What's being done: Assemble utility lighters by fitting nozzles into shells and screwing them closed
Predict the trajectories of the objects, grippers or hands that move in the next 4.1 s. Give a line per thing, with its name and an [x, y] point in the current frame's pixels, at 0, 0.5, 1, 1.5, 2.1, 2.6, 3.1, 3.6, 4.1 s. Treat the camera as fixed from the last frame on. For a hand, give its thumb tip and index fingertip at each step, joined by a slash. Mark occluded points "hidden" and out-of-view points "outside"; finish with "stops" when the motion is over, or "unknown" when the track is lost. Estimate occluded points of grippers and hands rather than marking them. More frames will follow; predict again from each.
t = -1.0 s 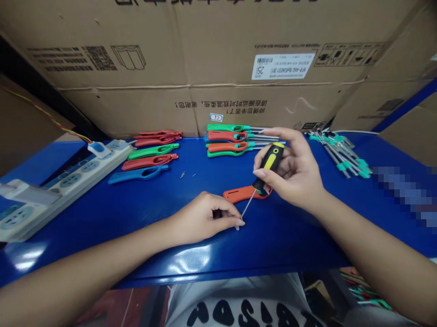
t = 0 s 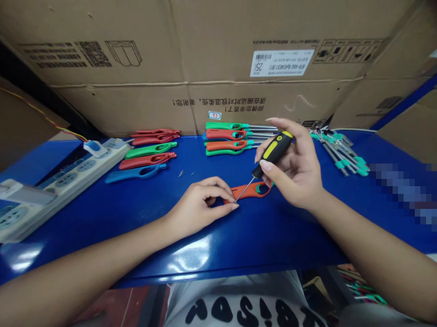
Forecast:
black and yellow screwdriver: [268, 159] [264, 161] [262, 166] [241, 165] [238, 169] [236, 168] [249, 167] [241, 172] [235, 168]
small screw: [236, 203] [231, 195] [233, 199] [230, 200] [228, 203] [230, 201] stops
left hand: [239, 206]/[238, 207] [231, 208]/[239, 192] [233, 210]/[242, 193] [232, 211]/[239, 197] [232, 210]/[234, 201] stops
right hand: [261, 166]/[270, 123] [254, 174]/[268, 131] [251, 181]/[260, 136] [232, 181]/[222, 138] [233, 181]/[219, 148] [237, 172]/[218, 144] [228, 179]/[225, 155] [241, 170]/[222, 145] [236, 168]/[219, 144]

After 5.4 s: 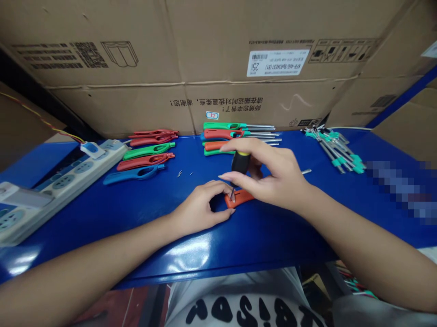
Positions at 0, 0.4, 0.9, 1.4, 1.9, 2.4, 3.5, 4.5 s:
left hand: [231, 209]/[234, 202] [231, 209]/[234, 203] [232, 210]/[234, 203] [232, 209]/[234, 202] [232, 209]/[235, 202] [232, 207]/[234, 199] [232, 206]/[238, 193] [233, 207]/[235, 198]
right hand: [226, 178]/[220, 152] [229, 180]/[226, 163] [230, 174]/[224, 153] [244, 165]/[219, 149] [243, 162]/[215, 147] [238, 171]/[216, 155] [245, 171]/[215, 160] [230, 174]/[218, 155]

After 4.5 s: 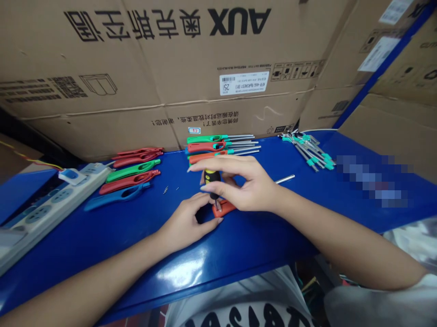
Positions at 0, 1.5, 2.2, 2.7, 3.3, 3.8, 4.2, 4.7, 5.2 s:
black and yellow screwdriver: [212, 180] [215, 178] [275, 120] hidden hidden hidden [288, 157] stops
orange utility lighter: [227, 206] [230, 205] [237, 201] [235, 201] [220, 176] [214, 155] stops
left hand: [220, 217]/[221, 208] [222, 219]/[221, 209] [212, 215]/[218, 203] [211, 211]/[217, 200] [201, 181]/[206, 173] [197, 158]/[199, 153] [196, 158]/[198, 151] [202, 158]/[206, 146] [201, 157]/[202, 147]
right hand: [204, 187]/[193, 171] [200, 189]/[200, 175] [261, 115]/[268, 117] [282, 154]/[280, 151] [266, 175]/[267, 172] [257, 145]/[254, 144] [255, 149]/[253, 144] [253, 150]/[250, 147] [249, 153]/[245, 140]

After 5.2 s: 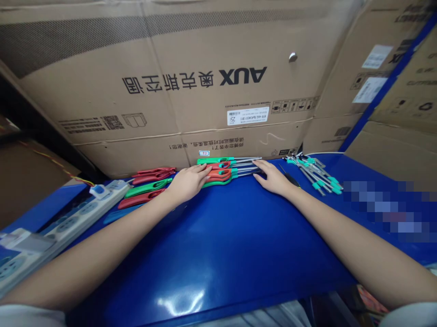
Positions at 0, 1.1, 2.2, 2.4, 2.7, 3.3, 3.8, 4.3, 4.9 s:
red lighter shell half: [154, 172] [154, 172] [154, 172] [154, 172] [154, 172] [154, 172] [154, 172] [155, 172] [147, 152]
red lighter shell half: [154, 170] [154, 170] [154, 170] [154, 170] [154, 170] [154, 170] [154, 170] [154, 170] [145, 147]
left hand: [209, 177]/[211, 168] [212, 177]/[210, 173] [207, 178]/[205, 173] [208, 180]/[206, 173] [207, 178]/[205, 173] [207, 177]/[205, 173] [167, 161]/[163, 157] [159, 173]/[158, 170] [145, 147]/[146, 147]
right hand: [254, 174]/[250, 162] [254, 170]/[254, 166] [255, 170]/[255, 165] [255, 171]/[255, 165] [256, 170]/[255, 166] [256, 170]/[255, 166] [279, 156]/[277, 150] [274, 162]/[271, 160] [270, 164]/[267, 163]

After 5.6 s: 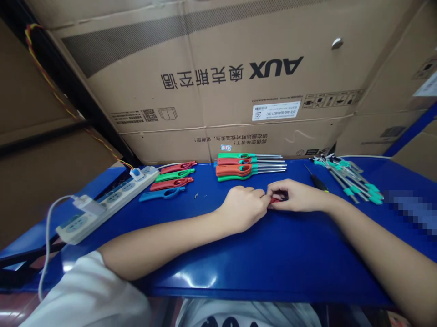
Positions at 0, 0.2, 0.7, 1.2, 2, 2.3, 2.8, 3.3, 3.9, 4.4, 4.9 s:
red lighter shell half: [272, 201] [255, 205] [254, 203] [252, 205] [250, 202] [250, 203] [240, 199] stops
red lighter shell half: [272, 199] [255, 203] [254, 199] [253, 199] [263, 228] [262, 220] [263, 221] [258, 218] [249, 212] [239, 214] [231, 214]
metal nozzle with wires: hidden hidden hidden hidden hidden hidden hidden hidden [341, 158] [294, 157] [254, 189]
left hand: [263, 204]/[261, 204] [252, 213]/[251, 202] [237, 210]/[245, 204] [237, 209]/[242, 199] [238, 211]/[240, 197] [241, 213]/[245, 203] [240, 223]/[244, 220] [240, 225]/[251, 215] [238, 220]/[245, 216] [228, 218]/[232, 217] [230, 206]/[231, 188]
right hand: [267, 206]/[272, 205] [269, 203]/[273, 202] [272, 212]/[272, 202] [273, 213]/[276, 204] [272, 223]/[283, 221] [269, 219]/[287, 215] [296, 182]/[294, 182] [343, 177]/[345, 174] [338, 162]/[341, 163] [295, 164]/[301, 166] [258, 192]/[259, 194]

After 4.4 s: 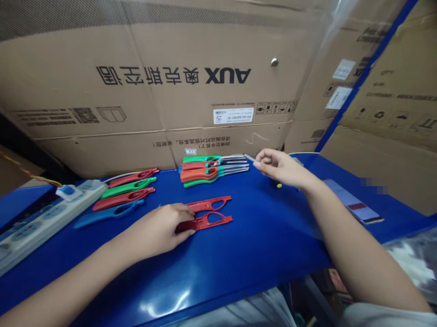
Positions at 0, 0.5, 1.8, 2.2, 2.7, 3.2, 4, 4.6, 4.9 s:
red lighter shell half: [204, 222] [194, 224] [194, 224] [194, 224] [194, 224] [194, 224] [201, 224] stops
metal nozzle with wires: [251, 159] [219, 192] [213, 226] [213, 234] [223, 204] [223, 219] [229, 213] [228, 214] [228, 219]
left hand: [195, 227]/[200, 226] [196, 215]/[196, 196] [205, 231]/[210, 223] [210, 237]/[213, 233] [198, 223]/[200, 202] [192, 218]/[197, 213] [196, 217]/[201, 213] [196, 218]/[200, 218] [198, 222]/[204, 220]
right hand: [252, 165]/[258, 166] [222, 195]/[225, 197] [215, 224]/[222, 233] [217, 231]/[224, 238] [225, 204]/[230, 211] [228, 217]/[234, 224] [232, 215]/[234, 215] [231, 217]/[233, 214] [232, 222]/[234, 220]

